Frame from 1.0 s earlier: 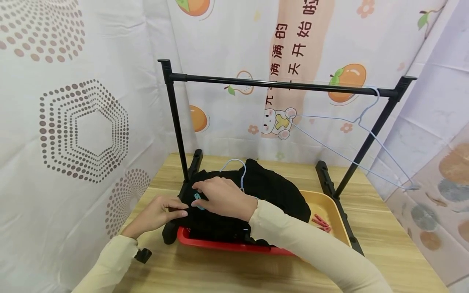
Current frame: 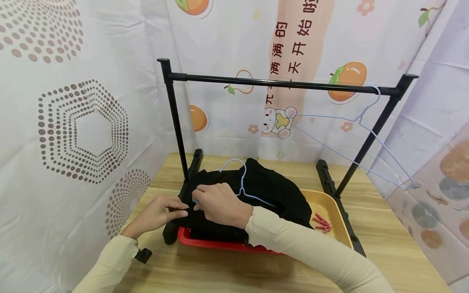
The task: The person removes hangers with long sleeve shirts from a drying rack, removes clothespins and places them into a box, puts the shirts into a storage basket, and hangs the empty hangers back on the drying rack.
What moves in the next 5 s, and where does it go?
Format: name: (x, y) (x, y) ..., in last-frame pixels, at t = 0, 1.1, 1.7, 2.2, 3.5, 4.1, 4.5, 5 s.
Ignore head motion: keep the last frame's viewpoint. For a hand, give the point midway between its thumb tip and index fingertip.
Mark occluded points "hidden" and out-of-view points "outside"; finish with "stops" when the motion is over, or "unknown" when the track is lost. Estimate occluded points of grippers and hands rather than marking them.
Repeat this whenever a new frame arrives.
teal clothespin: (197, 203) (202, 199) (215, 199) (224, 196) (253, 191) (266, 189) (274, 188) (279, 188)
black long sleeve shirt: (253, 201) (257, 194) (239, 218) (239, 214) (243, 209) stops
right hand: (191, 206) (194, 201) (208, 201) (219, 196) (252, 191) (267, 188) (276, 185) (282, 184)

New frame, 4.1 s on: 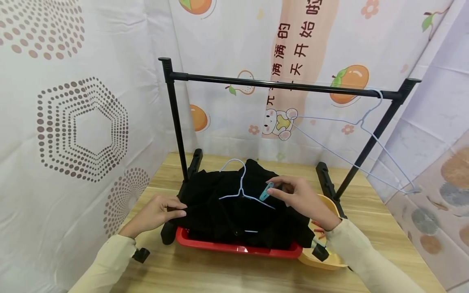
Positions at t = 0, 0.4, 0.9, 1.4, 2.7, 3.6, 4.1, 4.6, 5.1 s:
teal clothespin: (266, 191) (274, 191) (279, 190) (285, 193) (307, 206) (321, 210) (322, 211) (325, 213) (324, 216)
right hand: (267, 190) (276, 187) (282, 186) (288, 189) (310, 202) (319, 209) (319, 214) (322, 216) (326, 218)

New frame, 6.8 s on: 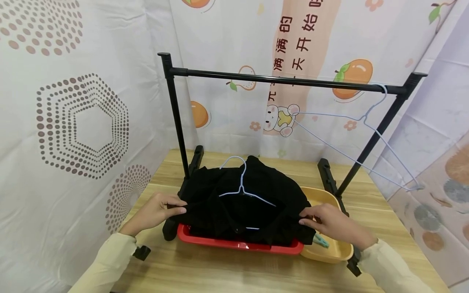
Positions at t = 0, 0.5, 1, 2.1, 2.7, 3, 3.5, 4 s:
light blue wire hanger: (242, 194) (238, 186) (237, 178) (231, 182) (225, 181) (224, 180) (229, 178) (234, 182)
left hand: (183, 210) (185, 203) (199, 190) (208, 183) (198, 185) (199, 185) (196, 183) (202, 184)
right hand: (299, 224) (301, 212) (301, 203) (288, 201) (297, 193) (288, 197) (296, 191) (288, 200)

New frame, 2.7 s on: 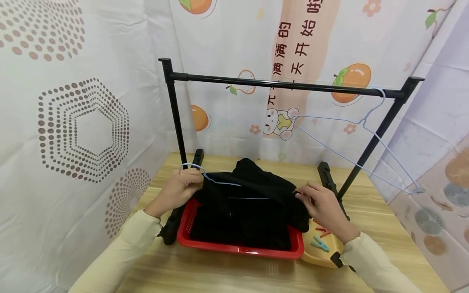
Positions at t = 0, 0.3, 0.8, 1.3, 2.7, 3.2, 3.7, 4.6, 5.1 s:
light blue wire hanger: (224, 184) (224, 184) (229, 182) (234, 185) (236, 180) (241, 187) (241, 190) stops
left hand: (198, 188) (199, 188) (196, 186) (202, 187) (200, 185) (207, 187) stops
right hand: (296, 197) (287, 200) (296, 194) (287, 203) (294, 194) unknown

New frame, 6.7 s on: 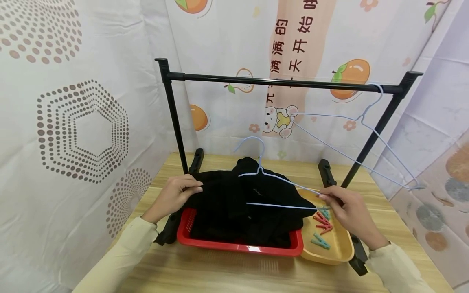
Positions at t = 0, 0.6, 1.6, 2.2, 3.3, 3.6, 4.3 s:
light blue wire hanger: (264, 186) (267, 185) (278, 187) (288, 183) (287, 180) (288, 179) (292, 177)
left hand: (200, 190) (198, 191) (194, 196) (196, 206) (188, 210) (177, 212) (178, 221)
right hand: (321, 200) (325, 200) (336, 202) (348, 202) (347, 200) (348, 201) (352, 200)

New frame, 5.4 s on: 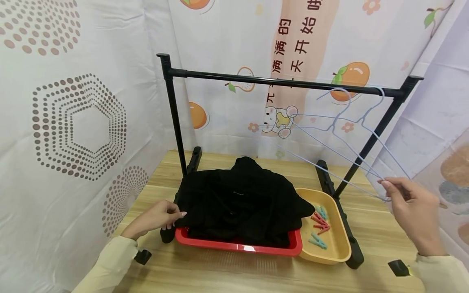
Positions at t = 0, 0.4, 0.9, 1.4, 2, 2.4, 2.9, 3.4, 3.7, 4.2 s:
light blue wire hanger: (333, 148) (348, 139) (344, 138) (345, 142) (351, 142) (350, 142) (344, 137) stops
left hand: (178, 219) (177, 220) (178, 220) (177, 220) (178, 220) (176, 220) (172, 221) (171, 217) (173, 217) (176, 208)
right hand: (386, 183) (398, 174) (392, 175) (388, 179) (396, 180) (386, 184) (351, 196) (339, 203) (326, 209) (298, 215)

